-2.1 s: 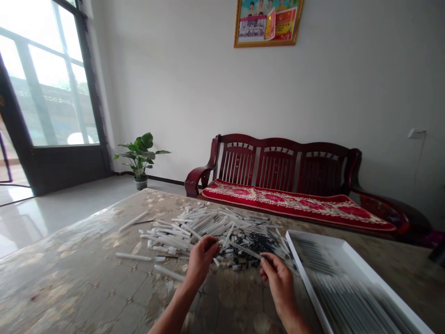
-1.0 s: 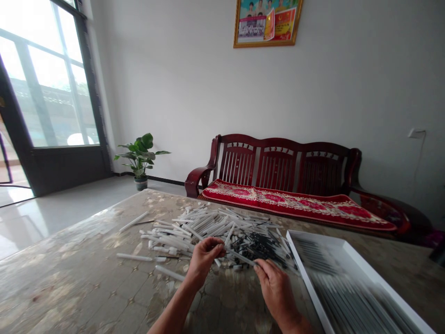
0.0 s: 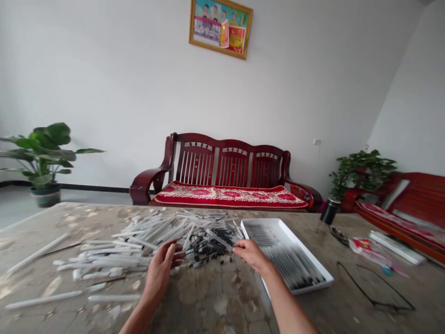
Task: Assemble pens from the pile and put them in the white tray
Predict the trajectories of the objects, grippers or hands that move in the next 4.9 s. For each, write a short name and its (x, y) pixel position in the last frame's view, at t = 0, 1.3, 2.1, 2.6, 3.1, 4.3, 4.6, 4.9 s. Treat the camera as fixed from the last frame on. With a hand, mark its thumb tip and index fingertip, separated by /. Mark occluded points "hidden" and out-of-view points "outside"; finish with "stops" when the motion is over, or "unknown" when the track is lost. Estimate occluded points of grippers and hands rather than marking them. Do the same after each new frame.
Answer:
translucent white pen: hidden hidden (170, 247) (180, 249) (180, 249) (188, 249) (179, 245) (183, 248)
left hand: (176, 243)/(177, 241) (155, 251)/(155, 244) (177, 249)/(178, 243) (182, 243)/(185, 250) (181, 243)/(180, 245) (188, 243)/(187, 248) (178, 244)/(178, 243) (182, 246)/(182, 246)
right hand: (232, 250)/(232, 254) (224, 247)/(222, 248) (176, 243)/(172, 243) (231, 233)/(228, 232) (232, 234)/(230, 234) (202, 248)/(194, 248) (221, 238)/(216, 235) (230, 249)/(223, 247)

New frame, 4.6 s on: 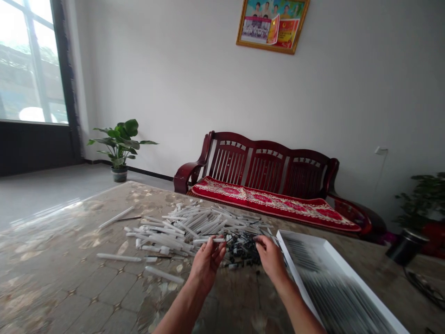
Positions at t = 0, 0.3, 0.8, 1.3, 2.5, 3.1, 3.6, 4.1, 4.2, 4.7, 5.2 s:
translucent white pen: (217, 240) (220, 244) (225, 248) (230, 250) (234, 254) (236, 255) (233, 256) (234, 256) (233, 254) (242, 249) (238, 249)
left hand: (215, 238)/(215, 238) (219, 242)/(219, 242) (226, 245)/(224, 246) (229, 248)/(226, 247) (234, 249)/(230, 250) (237, 251)/(233, 253) (237, 252)/(233, 256) (237, 252)/(234, 256) (239, 254)/(235, 257) (210, 248)/(217, 241) (211, 250)/(212, 247)
right hand: (258, 244)/(251, 239) (265, 258)/(256, 253) (251, 254)/(247, 253) (243, 256)/(241, 254) (244, 253)/(242, 262) (245, 253)/(243, 264) (245, 252)/(244, 269) (243, 253)/(240, 270) (241, 255)/(240, 268) (249, 253)/(247, 257) (246, 255)/(245, 258)

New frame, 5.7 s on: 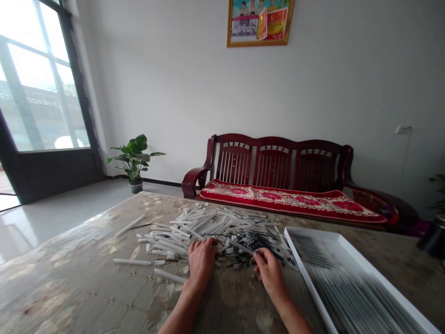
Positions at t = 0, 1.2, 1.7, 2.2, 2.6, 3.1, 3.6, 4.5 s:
translucent white pen: (244, 249) (241, 251) (240, 254) (240, 257) (247, 248) (318, 252) hidden hidden
left hand: (216, 248)/(218, 246) (227, 248)/(225, 246) (227, 249)/(224, 248) (228, 251)/(226, 250) (211, 237)/(214, 232) (206, 236)/(208, 233) (205, 237)/(207, 233) (158, 250)/(164, 247)
right hand: (253, 253)/(253, 256) (257, 254)/(252, 252) (252, 253)/(251, 258) (252, 258)/(252, 265) (260, 257)/(256, 258) (331, 267)/(327, 271) (407, 318)/(403, 326) (214, 258)/(209, 253)

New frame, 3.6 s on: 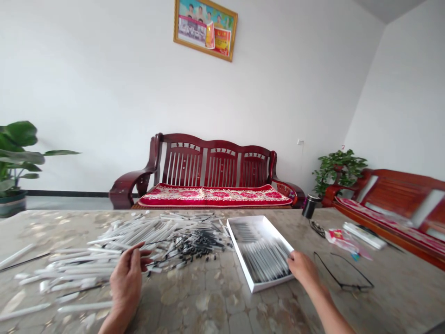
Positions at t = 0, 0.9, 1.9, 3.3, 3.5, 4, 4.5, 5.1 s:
translucent white pen: (85, 307) (85, 307) (137, 266) (152, 257) (158, 256) (163, 252) (158, 251) (169, 253)
left hand: (140, 248)/(144, 243) (64, 283)/(75, 277) (136, 270)/(144, 266) (161, 246)/(156, 252) (164, 249)/(160, 253) (171, 246)/(166, 251) (162, 249)/(160, 249) (176, 249)/(173, 251)
right hand: (290, 259)/(289, 264) (154, 268)/(147, 265) (169, 253)/(166, 252) (197, 251)/(191, 253) (198, 255)/(191, 256) (198, 254)/(192, 256) (199, 254)/(193, 254) (196, 251)/(194, 251)

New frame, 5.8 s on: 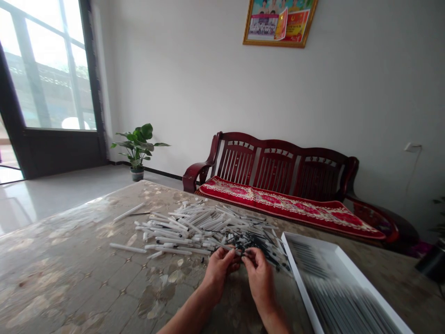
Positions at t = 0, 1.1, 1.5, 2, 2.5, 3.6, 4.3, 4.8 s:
translucent white pen: (232, 250) (234, 252) (235, 253) (235, 255) (234, 253) (240, 255) stops
left hand: (238, 250)/(233, 249) (241, 253)/(238, 254) (242, 253)/(238, 255) (243, 254)/(239, 257) (243, 257)/(241, 259) (213, 243)/(214, 244) (223, 246)/(226, 248) (224, 250)/(227, 252)
right hand: (244, 255)/(245, 252) (247, 253)/(243, 263) (245, 254)/(244, 264) (247, 254)/(244, 268) (243, 256)/(242, 270) (253, 258)/(254, 255) (258, 255)/(257, 252) (255, 257)/(254, 256)

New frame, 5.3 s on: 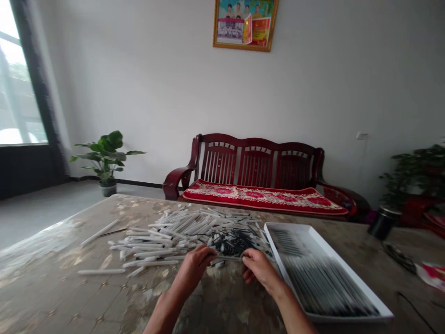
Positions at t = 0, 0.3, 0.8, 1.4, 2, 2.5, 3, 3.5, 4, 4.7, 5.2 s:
left hand: (214, 256)/(217, 259) (206, 247)/(207, 242) (189, 240)/(189, 233) (169, 240)/(171, 233) (164, 242)/(172, 241) (181, 261)/(191, 252) (187, 258)/(192, 257) (208, 246)/(211, 242) (211, 254)/(218, 249) (214, 256)/(221, 254) (206, 248)/(209, 243)
right hand: (242, 261)/(239, 262) (247, 263)/(242, 262) (337, 269)/(334, 275) (363, 285)/(357, 290) (224, 250)/(218, 248) (219, 243)/(213, 245) (219, 239)/(215, 243) (239, 251)/(232, 247) (237, 251)/(231, 249) (240, 253)/(240, 237) (230, 258)/(224, 250)

